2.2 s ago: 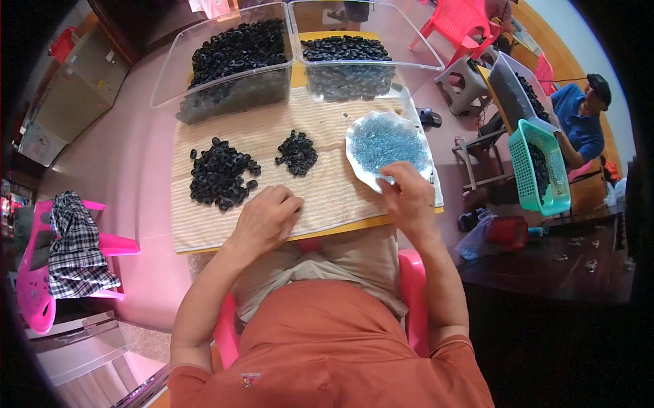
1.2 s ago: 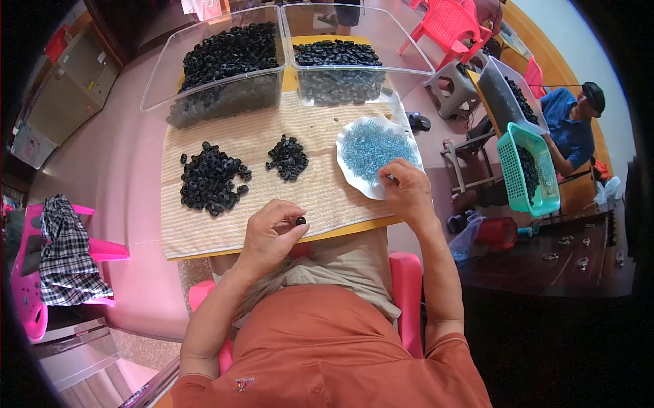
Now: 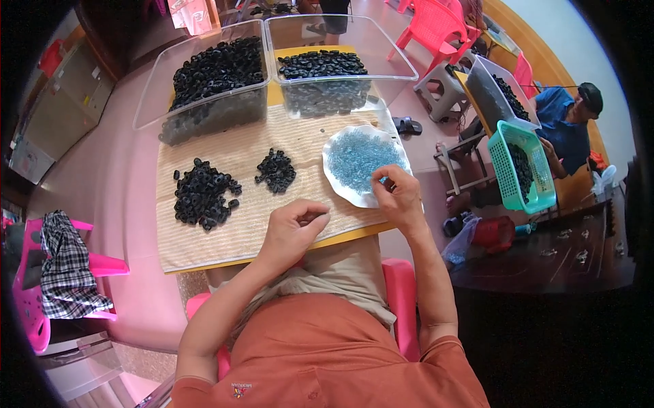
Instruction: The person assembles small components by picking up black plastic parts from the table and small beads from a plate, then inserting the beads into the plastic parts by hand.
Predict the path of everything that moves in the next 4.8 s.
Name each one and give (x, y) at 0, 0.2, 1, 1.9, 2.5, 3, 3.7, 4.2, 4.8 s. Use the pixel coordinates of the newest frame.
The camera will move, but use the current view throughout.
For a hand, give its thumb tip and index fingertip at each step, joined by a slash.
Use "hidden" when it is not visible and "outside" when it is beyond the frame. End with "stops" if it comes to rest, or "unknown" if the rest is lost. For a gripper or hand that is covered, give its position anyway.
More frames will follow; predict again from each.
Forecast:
black oval plastic shell: (331, 198) (340, 188) hidden hidden hidden hidden hidden hidden hidden
left hand: (326, 218)/(327, 212) (348, 192)/(345, 185) (368, 183)/(365, 180) (370, 184)/(367, 180) (369, 185)/(367, 180) (368, 184)/(365, 181) stops

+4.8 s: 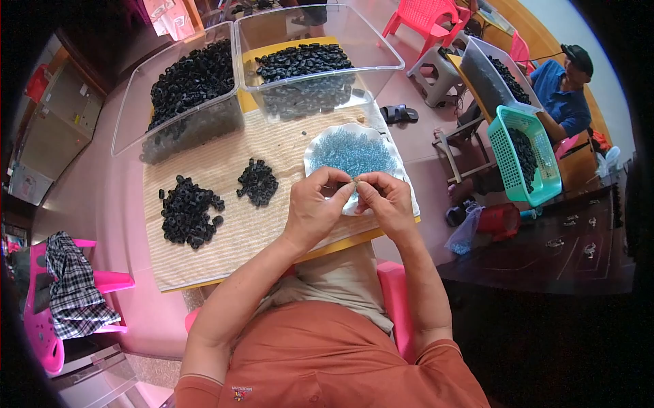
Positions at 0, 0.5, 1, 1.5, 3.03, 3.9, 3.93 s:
black oval plastic shell: hidden hidden hidden hidden (299, 230) (296, 253) (294, 253)
small blue bead: (355, 181) (365, 176) (359, 181) (357, 182) (325, 217) hidden hidden
left hand: (351, 187)/(347, 183) (348, 185)/(345, 180) (354, 186)/(351, 181) (351, 186)/(348, 183) (302, 236)/(301, 221) (300, 262)/(297, 243) (299, 260)/(296, 243)
right hand: (359, 183)/(354, 184) (367, 180)/(362, 175) (365, 182)/(359, 180) (362, 187)/(356, 180) (332, 220)/(330, 216) (304, 254)/(310, 251) (300, 250)/(307, 247)

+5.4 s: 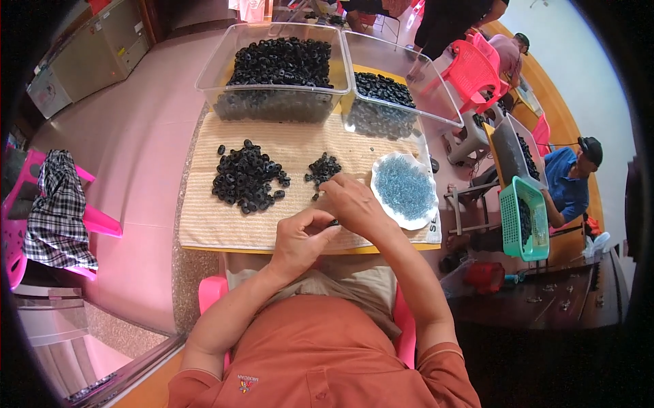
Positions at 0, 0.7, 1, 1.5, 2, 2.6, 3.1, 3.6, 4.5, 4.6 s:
left hand: (336, 229)/(331, 220) (330, 223)/(327, 216) (329, 223)/(327, 217) (333, 226)/(328, 218) (331, 227)/(327, 219) (330, 229)/(326, 215) (323, 228)/(324, 218) (330, 236)/(332, 228) (353, 140)/(356, 130) (345, 150)/(347, 140)
right hand: (332, 200)/(328, 192) (336, 217)/(331, 214) (336, 223)/(333, 214) (334, 223)/(334, 217) (337, 224)/(338, 216) (336, 223)/(332, 220) (337, 222)/(331, 221) (336, 223)/(333, 221) (334, 225)/(323, 225) (334, 226)/(323, 225)

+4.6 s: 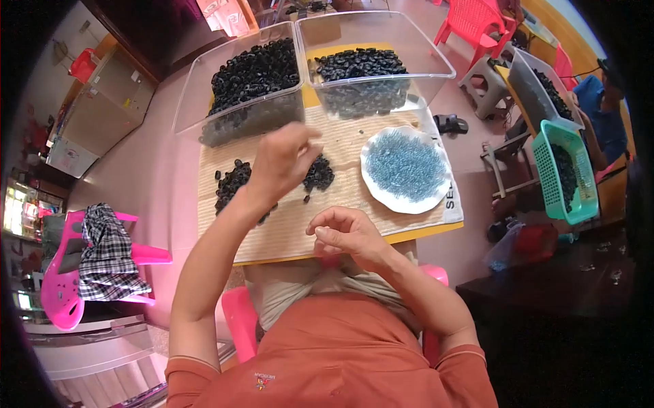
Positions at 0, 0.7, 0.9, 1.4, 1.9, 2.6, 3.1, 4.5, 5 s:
left hand: (317, 148)/(316, 137) (310, 208)/(309, 199) (305, 207)/(305, 200) (280, 200)/(279, 193) (269, 200)/(268, 192) (274, 214)/(270, 204) (282, 212)/(283, 204) (311, 232)/(310, 223) (310, 237)/(310, 229)
right hand: (319, 230)/(312, 229) (306, 246)/(304, 243) (308, 246)/(306, 243) (308, 246)/(306, 244) (311, 244)/(308, 242) (312, 243)/(309, 241) (340, 244)/(340, 237) (344, 227)/(347, 222) (323, 239)/(327, 233)

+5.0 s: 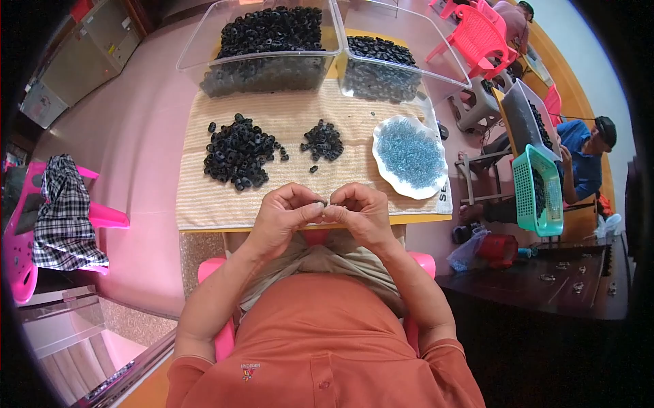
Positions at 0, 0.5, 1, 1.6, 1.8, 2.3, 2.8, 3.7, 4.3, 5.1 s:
small black plastic insert: (314, 169) (314, 169) (314, 169) (330, 174) (336, 178) (336, 183) (327, 190) (318, 201) (317, 201) hidden
left hand: (317, 205)/(315, 198) (315, 205)/(312, 199) (316, 205)/(320, 192) (316, 204)/(315, 195) (316, 202)/(314, 194) (316, 203)/(314, 195) (317, 206)/(313, 192) (314, 208)/(311, 198) (312, 206)/(305, 203) (312, 211)/(300, 212)
right hand: (326, 210)/(332, 205) (324, 212)/(325, 202) (325, 178)/(322, 166) (330, 178)/(331, 172) (334, 184)/(336, 177) (337, 184)/(333, 175) (328, 198)/(326, 188) (321, 206)/(318, 202) stops

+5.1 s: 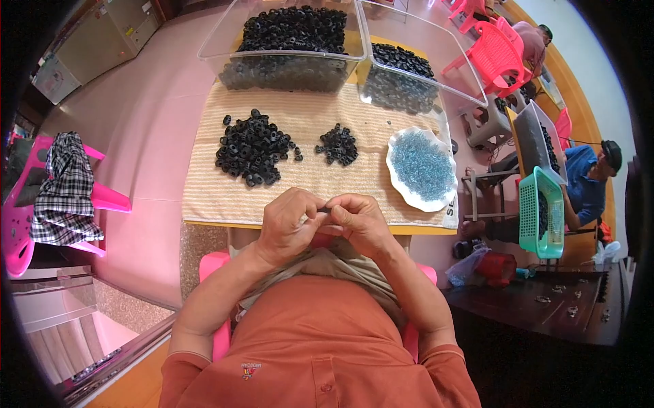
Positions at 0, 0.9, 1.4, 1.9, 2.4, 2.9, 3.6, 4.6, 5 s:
left hand: (322, 214)/(311, 214) (323, 209)/(318, 203) (373, 106)/(376, 96) (381, 91)/(382, 80) (258, 141)/(256, 128) (277, 152)/(280, 138) (282, 149)/(287, 143) (323, 200)/(325, 192) (325, 206)/(327, 198)
right hand: (336, 208)/(328, 206) (337, 199)/(325, 197) (351, 210)/(344, 210) (348, 216)/(343, 214) (337, 222)/(333, 220) (334, 223)/(332, 221) (339, 221)/(334, 220) (415, 185)/(420, 175) (416, 182)/(417, 175)

